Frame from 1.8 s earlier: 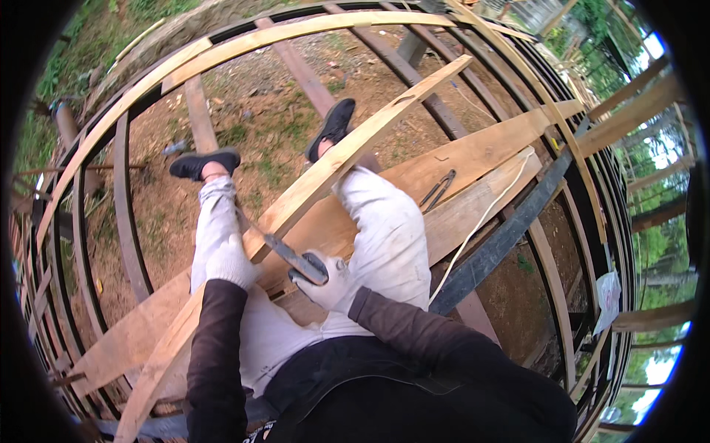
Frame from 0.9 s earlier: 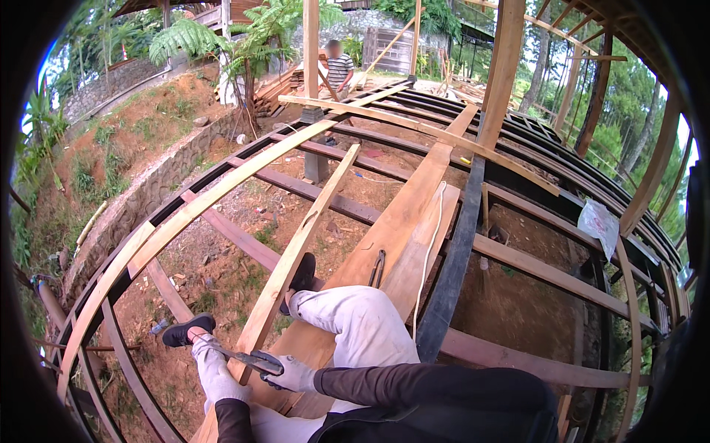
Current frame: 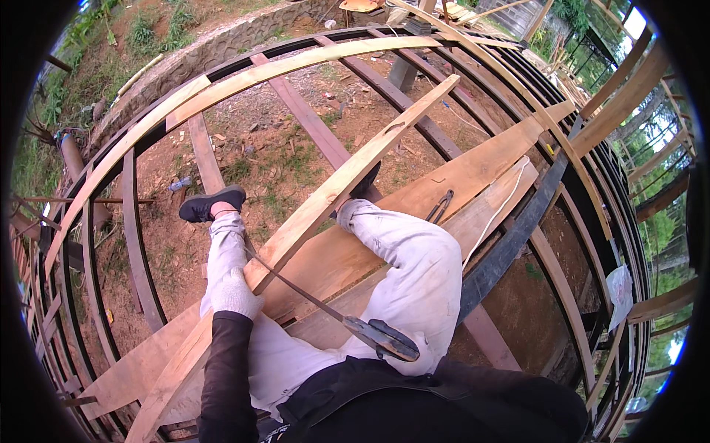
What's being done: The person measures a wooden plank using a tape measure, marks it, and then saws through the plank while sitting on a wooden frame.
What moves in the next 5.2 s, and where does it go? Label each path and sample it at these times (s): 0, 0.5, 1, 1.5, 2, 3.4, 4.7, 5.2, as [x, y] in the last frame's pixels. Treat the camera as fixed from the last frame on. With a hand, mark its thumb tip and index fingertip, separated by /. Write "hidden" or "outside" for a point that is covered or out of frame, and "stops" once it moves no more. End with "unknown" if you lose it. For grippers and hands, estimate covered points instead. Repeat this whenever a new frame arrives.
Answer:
hand saw: [333, 313] [342, 300] [325, 292] [300, 279] [284, 263] [275, 251] [311, 281] [268, 252]
long light wooden plank: [302, 225] [279, 249] [279, 256] [283, 246] [292, 242] [297, 231] [289, 239] [290, 224]
left hand: [253, 291]/[239, 276] [256, 284]/[245, 273] [266, 291]/[250, 276] [261, 289]/[246, 273] [265, 288]/[250, 273] [265, 290]/[248, 273] [270, 290]/[254, 276] [261, 277]/[245, 263]
right hand: [364, 348]/[359, 314] [382, 340]/[379, 311] [360, 328]/[358, 299] [360, 322]/[358, 298] [329, 305]/[328, 279] [315, 295]/[314, 267] [362, 319]/[362, 293] [302, 288]/[300, 260]

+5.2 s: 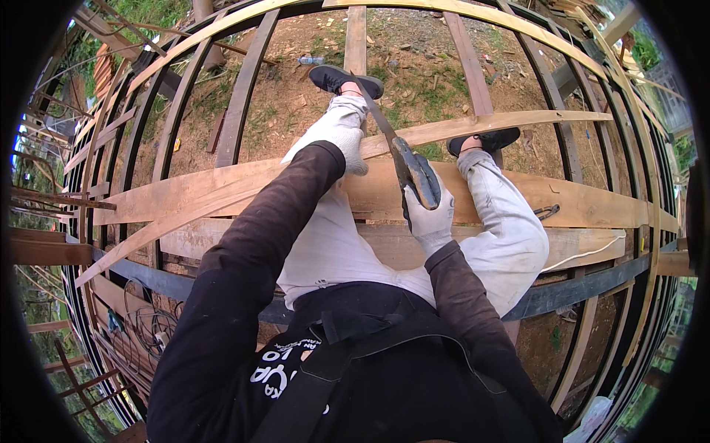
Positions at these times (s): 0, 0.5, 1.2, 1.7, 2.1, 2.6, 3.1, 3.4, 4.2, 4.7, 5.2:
hand saw: [395, 142] [399, 146] [429, 239] [433, 250] [426, 238] [434, 248] [430, 239] [411, 204] [395, 151] [400, 177] [416, 215]
long light wooden plank: [419, 135] [427, 138] [408, 137] [410, 140] [404, 139] [410, 141] [408, 142] [410, 140] stops
left hand: [364, 165]/[355, 145] [363, 170]/[357, 144] [353, 165]/[350, 131] [352, 167]/[350, 126] [351, 160]/[352, 116] [351, 167]/[349, 130] [355, 157]/[357, 127] [351, 158]/[354, 131] [354, 163]/[356, 125] [356, 163]/[353, 138] [355, 169]/[353, 149]
right hand: [406, 191]/[419, 166] [419, 210]/[433, 187] [441, 293]/[454, 264] [441, 295]/[455, 264] [435, 283]/[446, 253] [444, 293]/[457, 261] [437, 288]/[449, 258] [426, 261]/[440, 231] [406, 200]/[418, 180] [418, 230]/[430, 204] [430, 258]/[445, 232]

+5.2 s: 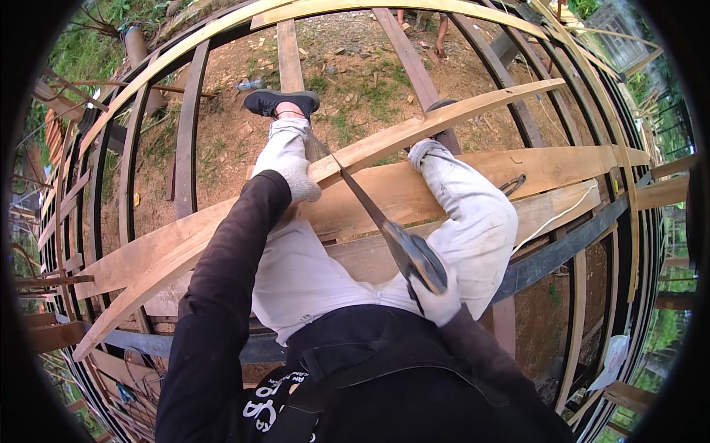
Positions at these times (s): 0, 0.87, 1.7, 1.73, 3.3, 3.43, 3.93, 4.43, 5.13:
hand saw: [384, 225] [361, 186] [346, 164] [345, 163] [353, 173] [353, 172] stops
long light wooden plank: [368, 150] [374, 159] [382, 149] [380, 148] [392, 147] [393, 145] [389, 146] [388, 148] [393, 145]
left hand: [314, 188]/[308, 167] [323, 196]/[316, 185] [315, 192]/[306, 145] [316, 192]/[306, 146] [329, 197]/[319, 180] [330, 196]/[320, 179] [325, 193]/[320, 171] [331, 192]/[321, 170] [330, 197]/[320, 176]
right hand: [407, 265]/[417, 235] [392, 236]/[400, 209] [357, 199]/[363, 177] [357, 199]/[363, 178] [359, 207]/[370, 178] [357, 208]/[368, 180] [357, 207]/[367, 176] [359, 205]/[369, 185] [355, 197]/[364, 201]

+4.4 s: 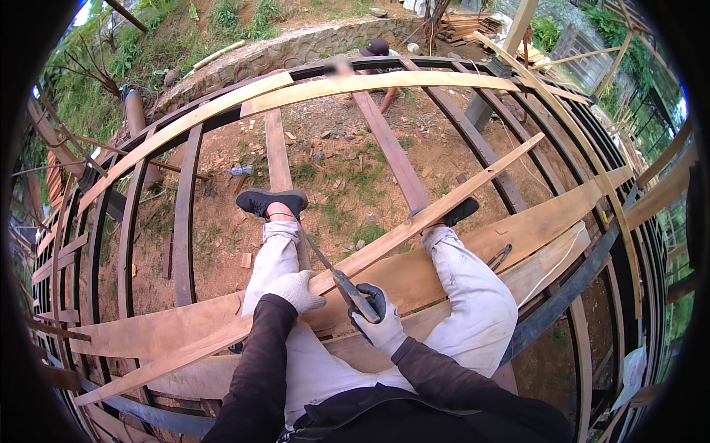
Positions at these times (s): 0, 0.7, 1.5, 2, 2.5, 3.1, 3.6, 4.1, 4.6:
hand saw: [339, 279] [339, 278] [367, 317] [352, 306] [369, 316] [396, 341] [379, 324] [354, 301] [346, 279]
long light wooden plank: [372, 253] [376, 249] [359, 260] [354, 261] [353, 256] [356, 257] [353, 257] [354, 257] [362, 254]
left hand: [322, 300]/[312, 277] [322, 305]/[311, 283] [321, 303]/[307, 293] [313, 305]/[300, 297] [312, 295]/[303, 287] [312, 303]/[305, 294] [313, 304]/[305, 294] [312, 303]/[305, 293] [319, 300]/[311, 292]
right hand: [350, 312]/[357, 292] [345, 305]/[354, 306] [385, 354]/[390, 350] [372, 342]/[378, 334] [396, 351]/[400, 343] [416, 379]/[417, 367] [409, 364]/[409, 354] [379, 339]/[387, 326] [370, 320]/[377, 308]

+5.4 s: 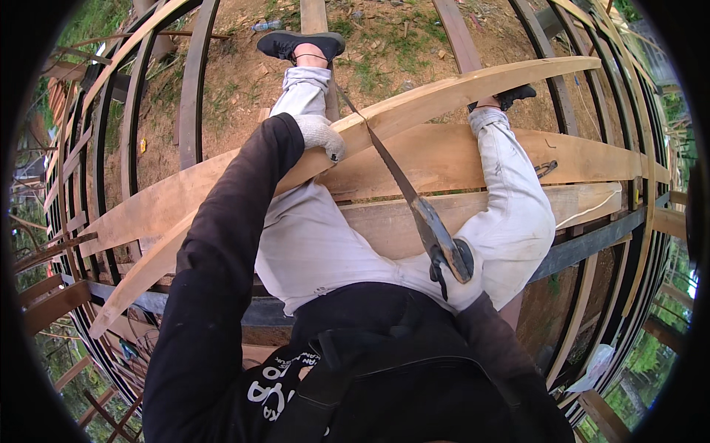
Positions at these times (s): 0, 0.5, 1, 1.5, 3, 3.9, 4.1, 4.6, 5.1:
hand saw: [413, 199] [401, 174] [398, 170] [401, 163] [398, 169] [549, 214] [565, 220] [566, 217] [565, 197]
long light wooden plank: [397, 114] [397, 113] [399, 117] [406, 118] [405, 114] [417, 109] [404, 114] [395, 112] [405, 128]
left hand: [337, 155]/[339, 152] [335, 155]/[332, 150] [344, 162]/[335, 150] [351, 166]/[340, 154] [335, 165]/[332, 150] [335, 163]/[330, 136] [330, 175]/[327, 155] [326, 171]/[327, 148] [341, 178]/[339, 154]
right hand: [432, 259]/[435, 254] [418, 229]/[426, 219] [414, 226]/[420, 213] [415, 218]/[425, 205] [398, 216]/[407, 206] [494, 261]/[499, 252] [487, 248]/[491, 239] [505, 229]/[510, 223] [571, 185]/[572, 180]

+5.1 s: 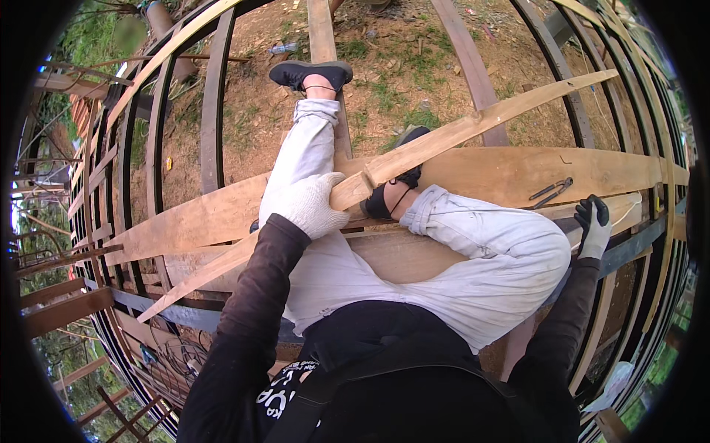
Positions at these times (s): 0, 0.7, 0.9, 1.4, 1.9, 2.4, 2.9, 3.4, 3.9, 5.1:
long light wooden plank: [405, 157] [411, 158] [413, 160] [485, 130] [489, 134] [515, 149] [506, 133] [504, 130] [510, 130] [523, 140]
light wooden plank piece: hidden hidden hidden [289, 211] [295, 218] [309, 251] [200, 242] [230, 281] [262, 250] [184, 235]
left hand: [344, 210]/[342, 186] [346, 218]/[344, 183] [342, 209]/[344, 176] [331, 195]/[341, 161] [352, 210]/[362, 169] [361, 232]/[381, 230] [298, 172]/[293, 128] [376, 264]/[363, 219] [208, 266]/[218, 256] [192, 218]/[186, 219]
right hand: [586, 201]/[588, 194] [457, 124]/[449, 125] [458, 126]/[447, 128] [478, 133]/[459, 121] [510, 141]/[486, 113] [547, 164]/[525, 117] [523, 137]/[494, 112] [519, 121]/[492, 105] [517, 115]/[504, 109] [518, 131]/[501, 129]

